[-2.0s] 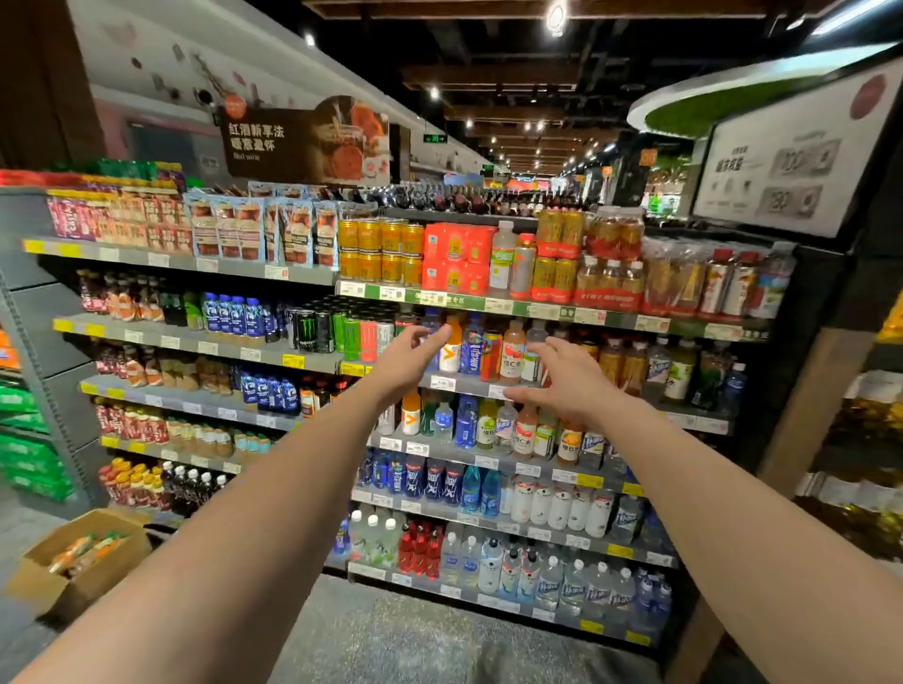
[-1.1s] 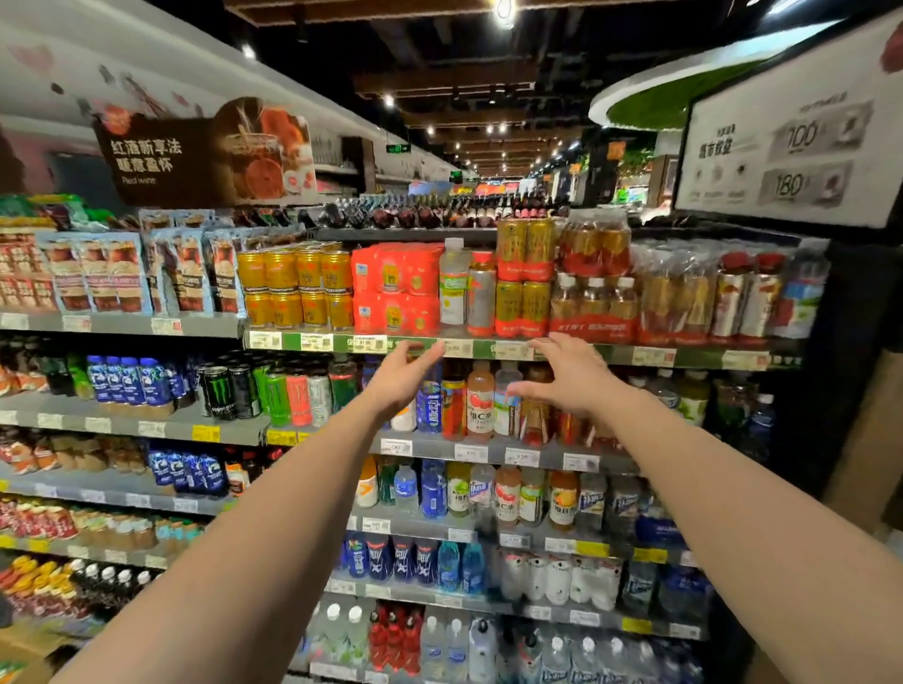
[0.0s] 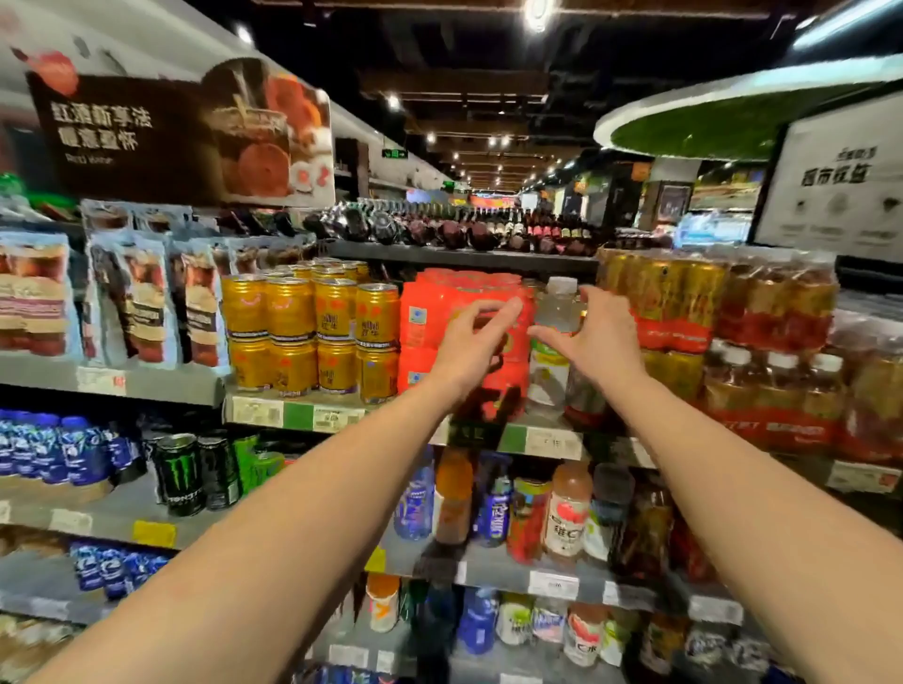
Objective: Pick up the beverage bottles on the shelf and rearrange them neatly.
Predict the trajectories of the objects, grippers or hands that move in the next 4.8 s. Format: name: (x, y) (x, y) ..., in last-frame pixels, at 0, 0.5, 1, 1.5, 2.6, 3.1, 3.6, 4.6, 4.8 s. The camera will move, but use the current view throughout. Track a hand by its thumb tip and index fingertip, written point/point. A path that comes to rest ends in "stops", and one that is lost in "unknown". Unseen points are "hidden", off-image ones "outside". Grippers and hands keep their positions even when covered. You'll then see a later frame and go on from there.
clear bottle with green and white label: (552, 347) (552, 347) (556, 338) (567, 504) (613, 570) (599, 545) (521, 484) (445, 470) (449, 472)
tall red and gold can: (687, 547) (687, 547) (687, 547) hidden (701, 532) (715, 540) (695, 393) (551, 368) (551, 365)
left hand: (515, 301)/(514, 312) (487, 277)/(498, 308) (553, 299)/(551, 302) (578, 453)/(587, 453) (657, 537)/(629, 527) (637, 511)/(613, 503) (541, 456)/(520, 445) (442, 446)/(450, 431) (444, 445)/(454, 434)
right hand: (526, 329)/(581, 294) (527, 319)/(572, 297) (543, 300)/(573, 267) (609, 422)/(588, 428) (699, 532)/(728, 522) (702, 536)/(732, 511) (692, 389)/(722, 362) (530, 335)/(583, 315) (582, 316)/(620, 289)

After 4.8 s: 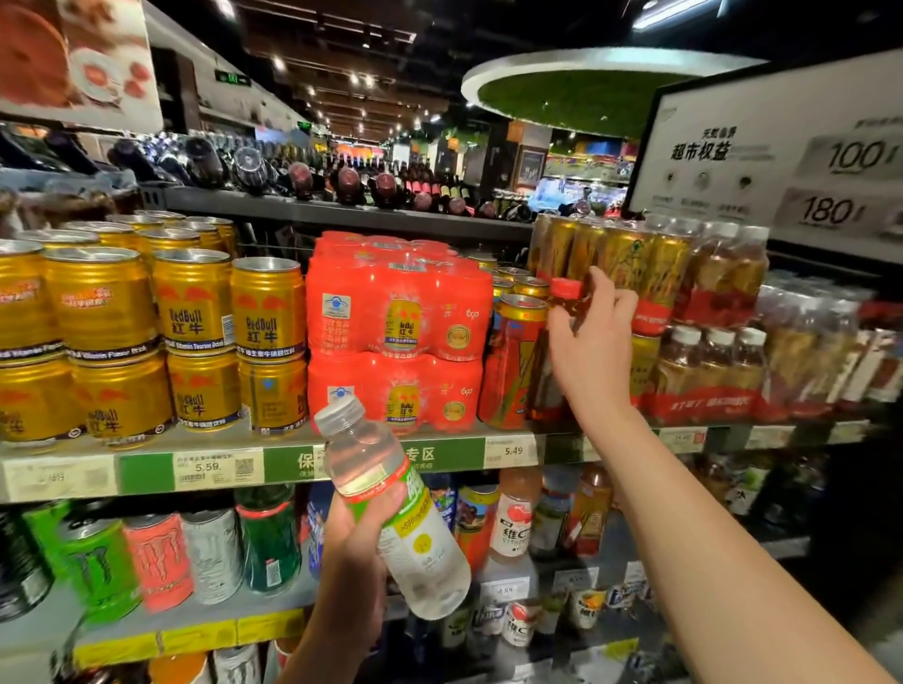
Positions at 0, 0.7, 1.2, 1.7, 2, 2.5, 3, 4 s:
clear bottle with green and white label: (395, 511) (438, 518) (512, 531) (598, 532) (611, 536) (591, 549) (537, 582) (388, 570)
red-capped bottle with silver label: (556, 348) (570, 360) (708, 449) (695, 503) (639, 499) (620, 504) stops
left hand: (403, 496)/(404, 467) (453, 507)/(442, 468) (537, 527)/(523, 499) (642, 521)/(586, 499) (651, 521)/(594, 502) (636, 532)/(571, 514) (576, 566)/(520, 547) (416, 575)/(388, 547)
right hand: (554, 301)/(593, 266) (543, 354)/(589, 313) (679, 450)/(707, 436) (669, 513)/(687, 502) (625, 508)/(644, 492) (616, 524)/(635, 502) (581, 547)/(593, 525) (461, 539)/(497, 512)

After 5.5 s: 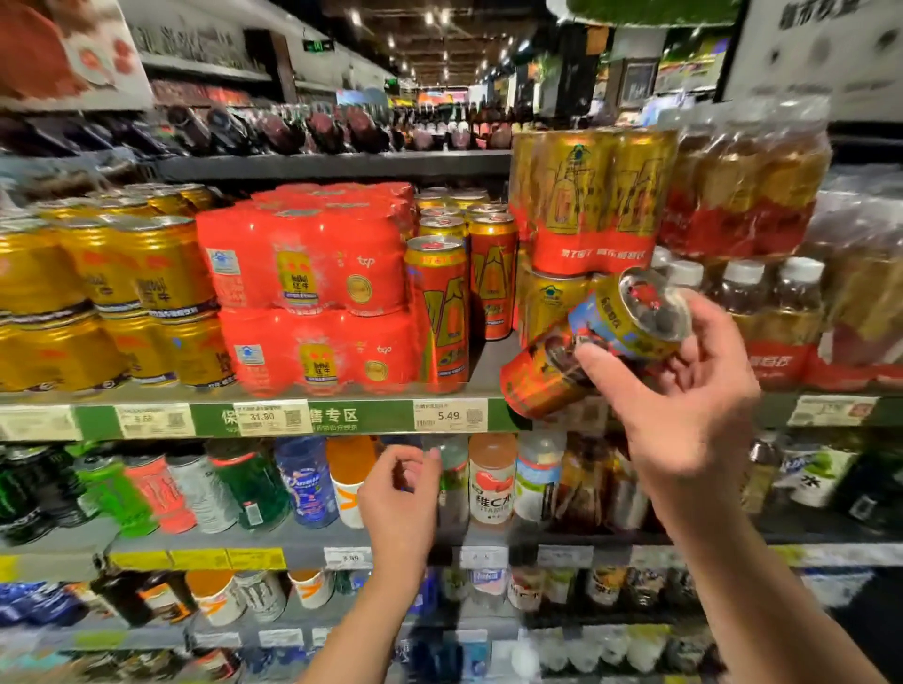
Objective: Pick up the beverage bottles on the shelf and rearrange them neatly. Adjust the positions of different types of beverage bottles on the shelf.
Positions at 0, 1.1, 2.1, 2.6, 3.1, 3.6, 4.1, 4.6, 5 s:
tall red and gold can with blue picture: (593, 343) (494, 313) stops
amber energy drink bottle with clear cap: (578, 484) (578, 484) (579, 465) (580, 456) (592, 464) (611, 487) (741, 443) (869, 382) outside
left hand: (434, 456)/(429, 468) (451, 346)/(411, 296) (674, 475)/(648, 442) (625, 459)/(605, 453) (647, 485)/(606, 444) (655, 501)/(611, 454) (833, 463)/(726, 416) outside/(843, 355) outside
right hand: (577, 353)/(646, 296) (468, 280)/(532, 234) (738, 460)/(749, 457) (731, 467)/(781, 444) (718, 474)/(786, 455) (735, 482)/(765, 469) outside outside outside

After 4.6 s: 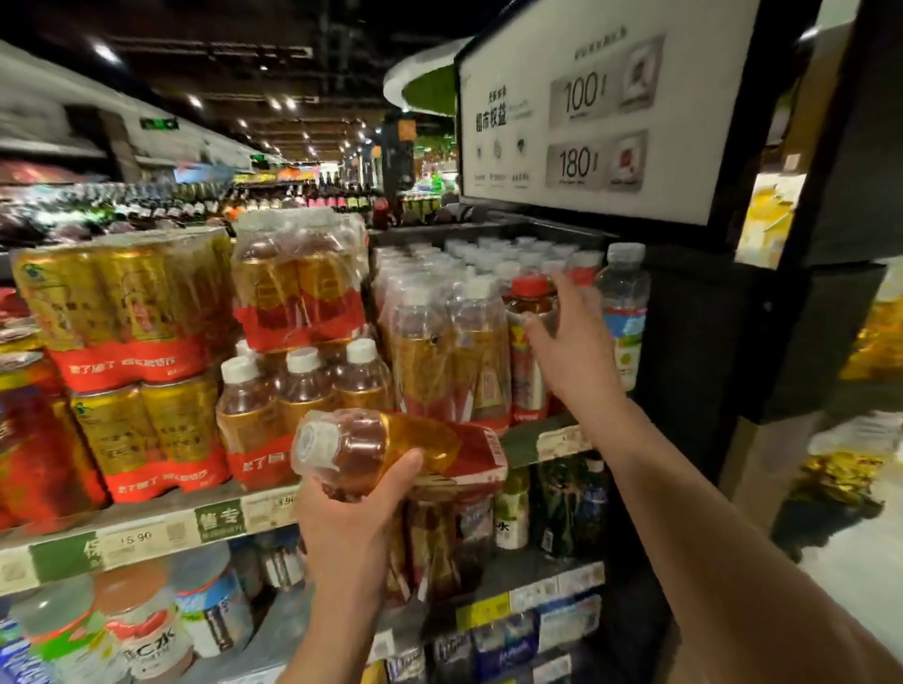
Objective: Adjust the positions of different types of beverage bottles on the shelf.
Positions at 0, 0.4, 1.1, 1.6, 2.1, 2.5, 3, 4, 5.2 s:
amber energy drink bottle with clear cap: (402, 454) (436, 435) (452, 393) (533, 334) (549, 333) (549, 353) (528, 345) stops
red-capped bottle with silver label: (529, 350) (535, 349) (589, 365) (645, 396) (650, 402) (645, 415) (649, 431) (483, 550) (324, 564)
red-capped bottle with silver label: (584, 275) (584, 275) (584, 275) (584, 275) (584, 275) (584, 275) (682, 337) (298, 621) outside
left hand: (425, 450)/(369, 435) (459, 429)/(420, 425) (495, 404)/(434, 370) (577, 326)/(523, 297) (595, 311)/(530, 272) (577, 326)/(560, 251) (635, 355)/(601, 283) (325, 592)/(247, 612) outside/(31, 674)
right hand: (529, 312)/(551, 265) (516, 352)/(559, 284) (558, 375)/(603, 340) (642, 400)/(673, 373) (665, 406)/(688, 369) (676, 416)/(681, 378) (694, 434)/(680, 393) (469, 571)/(489, 522) (261, 577)/(300, 571)

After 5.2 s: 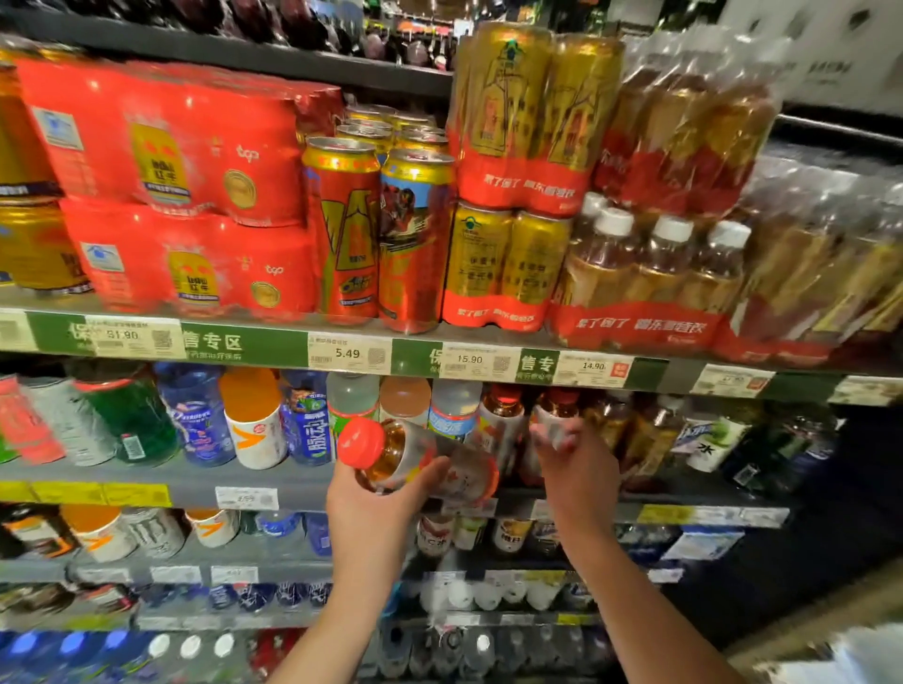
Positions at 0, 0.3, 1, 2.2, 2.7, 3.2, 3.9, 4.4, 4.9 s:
red-capped bottle with silver label: (419, 460) (475, 454) (470, 468) (644, 425) (800, 402) (817, 402) (845, 390) (822, 380) (820, 363)
amber energy drink bottle with clear cap: (608, 420) (601, 422) (569, 434) outside outside outside outside stops
left hand: (444, 466)/(403, 441) (506, 461)/(466, 436) (503, 476)/(470, 447) (702, 443)/(658, 415) outside/(818, 369) outside/(864, 385) outside/(896, 367) outside/(897, 356) outside/(848, 335)
right hand: (530, 425)/(553, 430) (575, 422)/(619, 408) (545, 441)/(599, 434) outside outside outside outside outside outside

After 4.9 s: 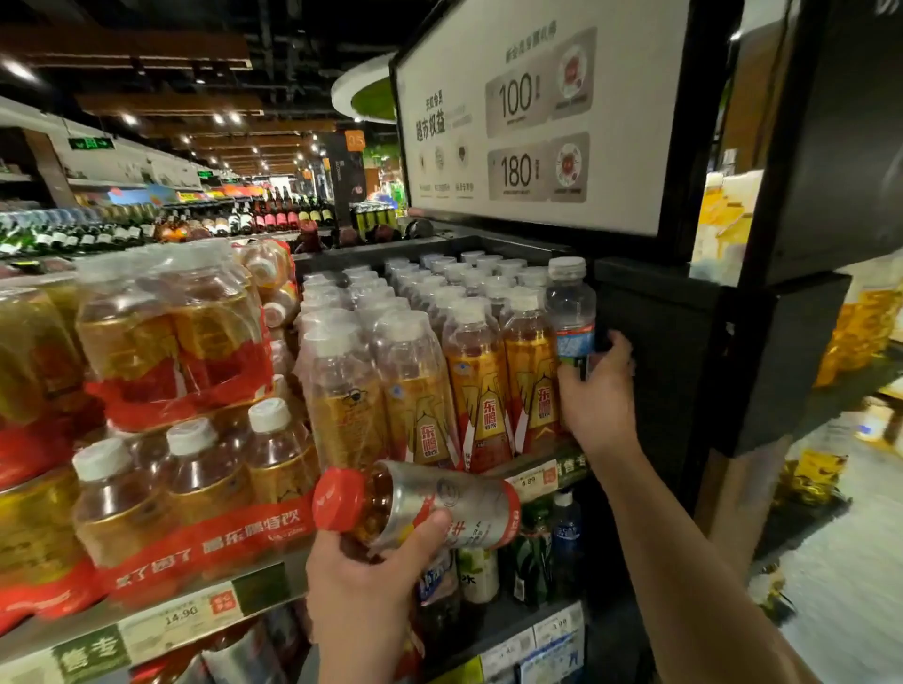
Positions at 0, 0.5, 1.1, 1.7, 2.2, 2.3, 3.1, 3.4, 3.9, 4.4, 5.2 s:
red-capped bottle with silver label: (418, 509) (408, 504) (418, 502) (432, 522) outside outside outside outside outside outside (317, 675)
clear bottle with blue and white label: (570, 327) (563, 338) (587, 338) (666, 388) (493, 652) outside outside outside (238, 683) (238, 683) hidden
amber energy drink bottle with clear cap: (394, 615) (394, 615) (394, 615) (394, 615) (394, 615) (394, 615) (394, 615) (394, 615) (387, 603) (393, 618) (644, 518)
left hand: (464, 520)/(399, 488) (441, 513)/(382, 485) (452, 500)/(384, 459) (478, 528)/(390, 495) outside/(248, 680) outside outside outside outside outside (354, 674)/(290, 647)
right hand: (567, 361)/(612, 330) (559, 363)/(583, 339) (569, 373)/(607, 344) (601, 437)/(639, 383) (478, 656)/(505, 582) outside/(459, 631) (270, 680)/(317, 625) (280, 678)/(325, 620) (345, 637)/(414, 600) (348, 670)/(412, 612) (561, 557)/(667, 516)

